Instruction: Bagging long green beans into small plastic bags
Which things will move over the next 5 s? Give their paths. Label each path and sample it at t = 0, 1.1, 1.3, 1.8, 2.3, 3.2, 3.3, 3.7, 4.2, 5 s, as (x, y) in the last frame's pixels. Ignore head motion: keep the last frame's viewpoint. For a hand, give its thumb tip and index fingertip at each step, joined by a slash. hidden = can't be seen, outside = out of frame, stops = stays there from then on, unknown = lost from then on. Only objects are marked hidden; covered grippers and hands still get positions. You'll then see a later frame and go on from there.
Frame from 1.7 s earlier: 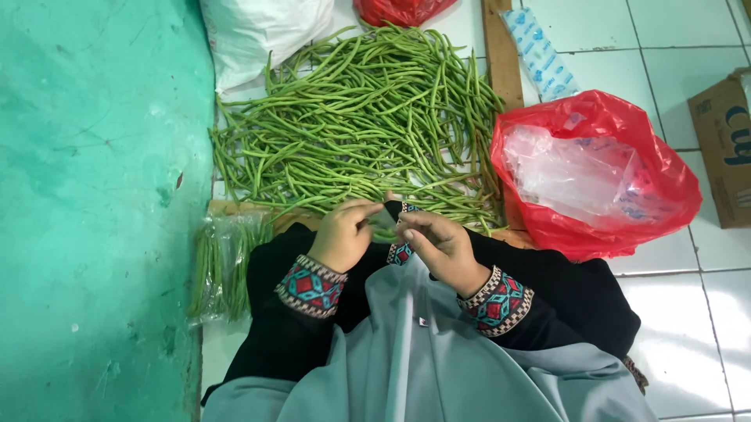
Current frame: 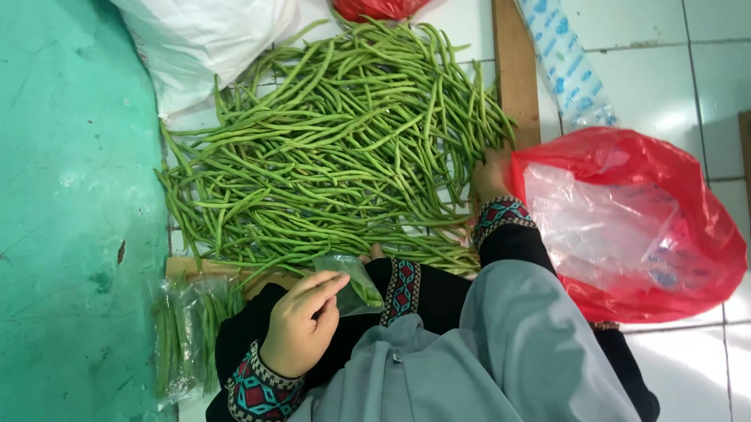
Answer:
small clear plastic bag: (350, 285) (333, 305) (334, 306) (365, 337) (361, 359) (349, 349) (350, 341) (357, 339) (348, 360) (358, 315)
long green bean: hidden (474, 272) (459, 338) hidden hidden hidden hidden hidden hidden hidden
long green bean: hidden hidden hidden hidden hidden (450, 272) (453, 282) (418, 409) hidden hidden
left hand: (329, 294)/(344, 275) (304, 297)/(317, 278) (309, 302)/(322, 282) (343, 332)/(362, 318) (339, 344)/(357, 332) (327, 338)/(340, 322) (329, 333)/(341, 318) (335, 331)/(351, 315) (322, 345)/(339, 331) (337, 314)/(347, 295)
right hand: (480, 158)/(484, 148) (511, 277)/(519, 267) (517, 370)/(528, 360) (436, 349)/(441, 326) (475, 256)/(477, 248) (493, 280)/(496, 271) (521, 306)/(526, 297) outside (433, 348)/(432, 330) (468, 246)/(464, 235)

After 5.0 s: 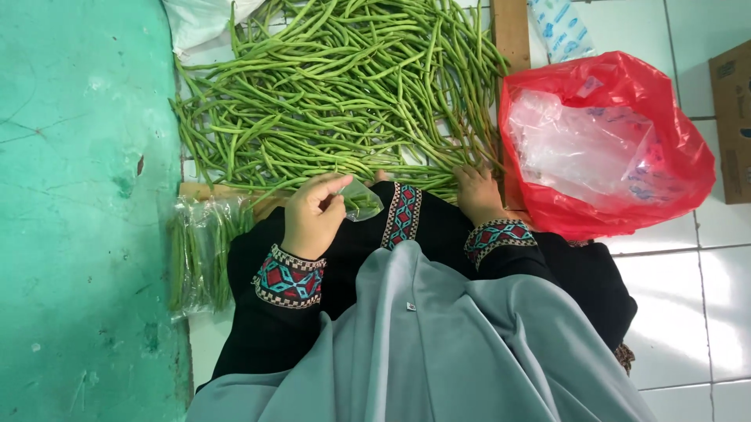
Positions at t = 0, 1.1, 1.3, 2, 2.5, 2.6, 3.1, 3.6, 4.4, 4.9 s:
small clear plastic bag: (359, 200) (366, 201) (366, 204) (368, 207) (374, 215) (383, 219) (417, 193) (406, 219) (411, 220) (420, 221)
long green bean: hidden (516, 181) (478, 210) hidden hidden hidden hidden hidden hidden hidden
left hand: (340, 201)/(349, 179) (344, 195)/(358, 177) (343, 200)/(358, 180) (351, 207)/(366, 185) (355, 211)/(368, 190) (358, 214)/(372, 191) (364, 206)/(362, 163) (418, 240)/(413, 219) (419, 237)/(411, 219) (414, 230)/(412, 228)
right hand: (459, 181)/(456, 172) (616, 210)/(614, 206) (577, 241)/(578, 235) (379, 220)/(384, 212) (392, 231)/(394, 191) (396, 246)/(410, 184) (410, 224)/(419, 208) (414, 227)/(418, 212) (412, 234)/(415, 220) (428, 221)/(427, 212)

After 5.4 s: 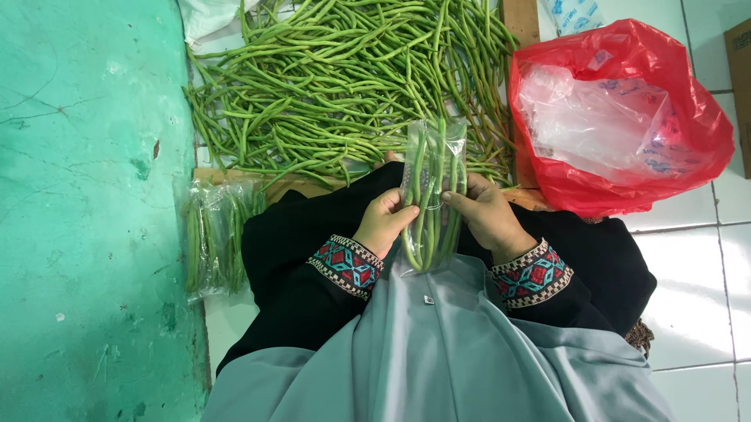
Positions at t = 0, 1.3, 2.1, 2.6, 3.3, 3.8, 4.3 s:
small clear plastic bag: (431, 197) (447, 194) (424, 189) (424, 211) stops
left hand: (424, 208)/(423, 203) (433, 212)/(432, 195) (423, 212)/(428, 203) (414, 262)/(413, 258) (407, 258)/(406, 258) (404, 257)/(401, 259) (405, 243)/(407, 242)
right hand: (435, 189)/(437, 186) (448, 202)/(450, 187) (441, 216)/(438, 202) (431, 265)/(426, 258) (432, 264)/(429, 255) (478, 171)/(483, 162) (476, 171)/(478, 164)

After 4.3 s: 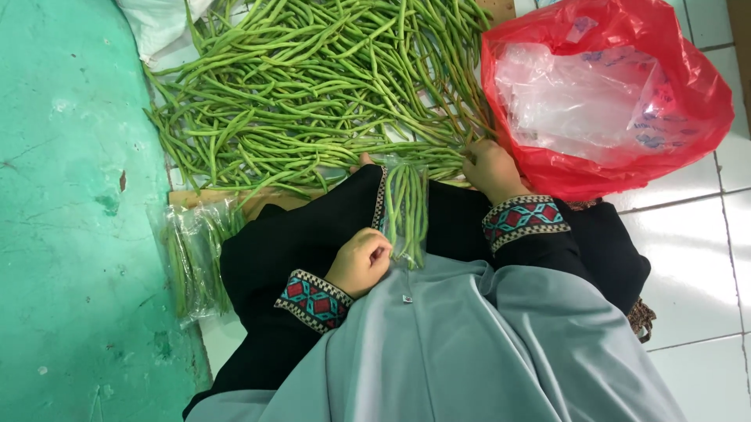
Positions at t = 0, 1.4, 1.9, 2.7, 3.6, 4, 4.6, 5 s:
small clear plastic bag: (406, 215) (437, 191) (468, 251) (393, 209) (451, 200) (437, 200) (424, 198) (420, 197)
long green bean: hidden (511, 247) (478, 247) hidden hidden hidden hidden hidden
left hand: (388, 250)/(389, 249) (442, 174)/(445, 169) (458, 225)/(462, 225) (432, 212)/(437, 206) (410, 196)/(406, 165) (431, 226)/(432, 207) (422, 221)/(418, 202) (419, 221)/(417, 203)
right hand: (461, 161)/(463, 153) (560, 270)/(563, 266) (485, 245)/(491, 241) (428, 222)/(442, 221) (432, 218)/(443, 192) (430, 209)/(435, 197) (425, 218)/(428, 216) (420, 220)/(424, 214)

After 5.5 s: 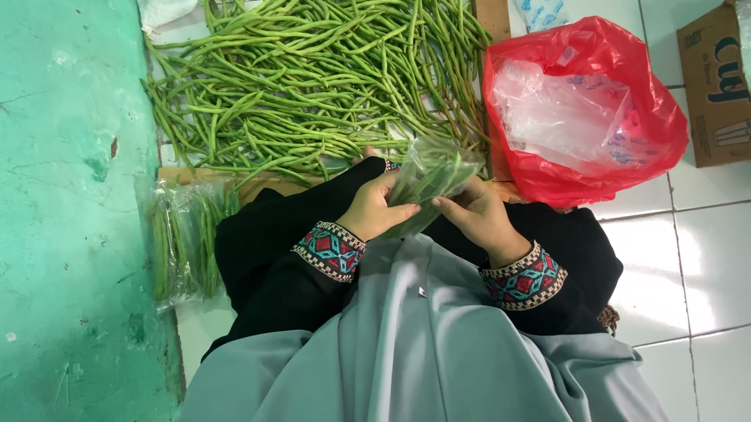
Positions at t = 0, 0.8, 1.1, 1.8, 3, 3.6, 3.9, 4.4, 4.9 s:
small clear plastic bag: (429, 184) (404, 214) (367, 203) (184, 226) (187, 251) (178, 249) stops
left hand: (424, 206)/(421, 187) (381, 206)/(392, 202) (337, 232)/(318, 190) (156, 292)/(162, 293) (194, 308)/(170, 307) (351, 246)/(348, 221) (427, 228)/(436, 203) (513, 174)/(520, 153) (507, 168)/(503, 150)
right hand: (429, 199)/(436, 186) (394, 226)/(394, 204) (366, 211)/(366, 195) (166, 179)/(175, 168) (202, 242)/(197, 233) (358, 245)/(351, 236) (474, 188)/(470, 174) (520, 160)/(531, 138) (526, 141)/(528, 138)

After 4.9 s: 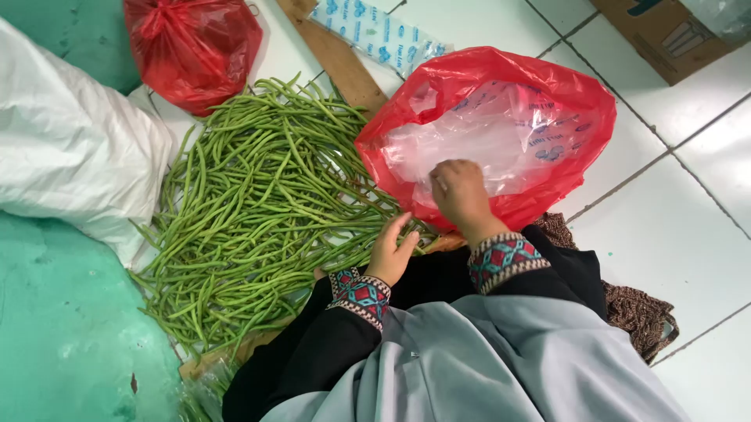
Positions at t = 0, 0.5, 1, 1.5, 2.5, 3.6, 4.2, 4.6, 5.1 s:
small clear plastic bag: (458, 170) (334, 268) (308, 325) (260, 352) (290, 313) (263, 282) (251, 294) (252, 295) (266, 295)
long green bean: hidden hidden hidden hidden hidden hidden hidden (349, 272) (324, 289)
left hand: (417, 232)/(411, 212) (292, 311)/(309, 281) (253, 376)/(271, 345) (267, 376)/(271, 354) (312, 309)/(313, 310) (269, 280)/(275, 281) (259, 287)/(264, 292) (261, 289)/(267, 294) (272, 294)/(278, 295)
right hand: (433, 184)/(432, 182) (376, 265)/(376, 249) (363, 283)/(370, 276) (330, 329)/(337, 326) (328, 324)/(324, 319) (379, 219)/(383, 212) (376, 232)/(380, 226) (377, 279)/(374, 270) (355, 297)/(353, 287)

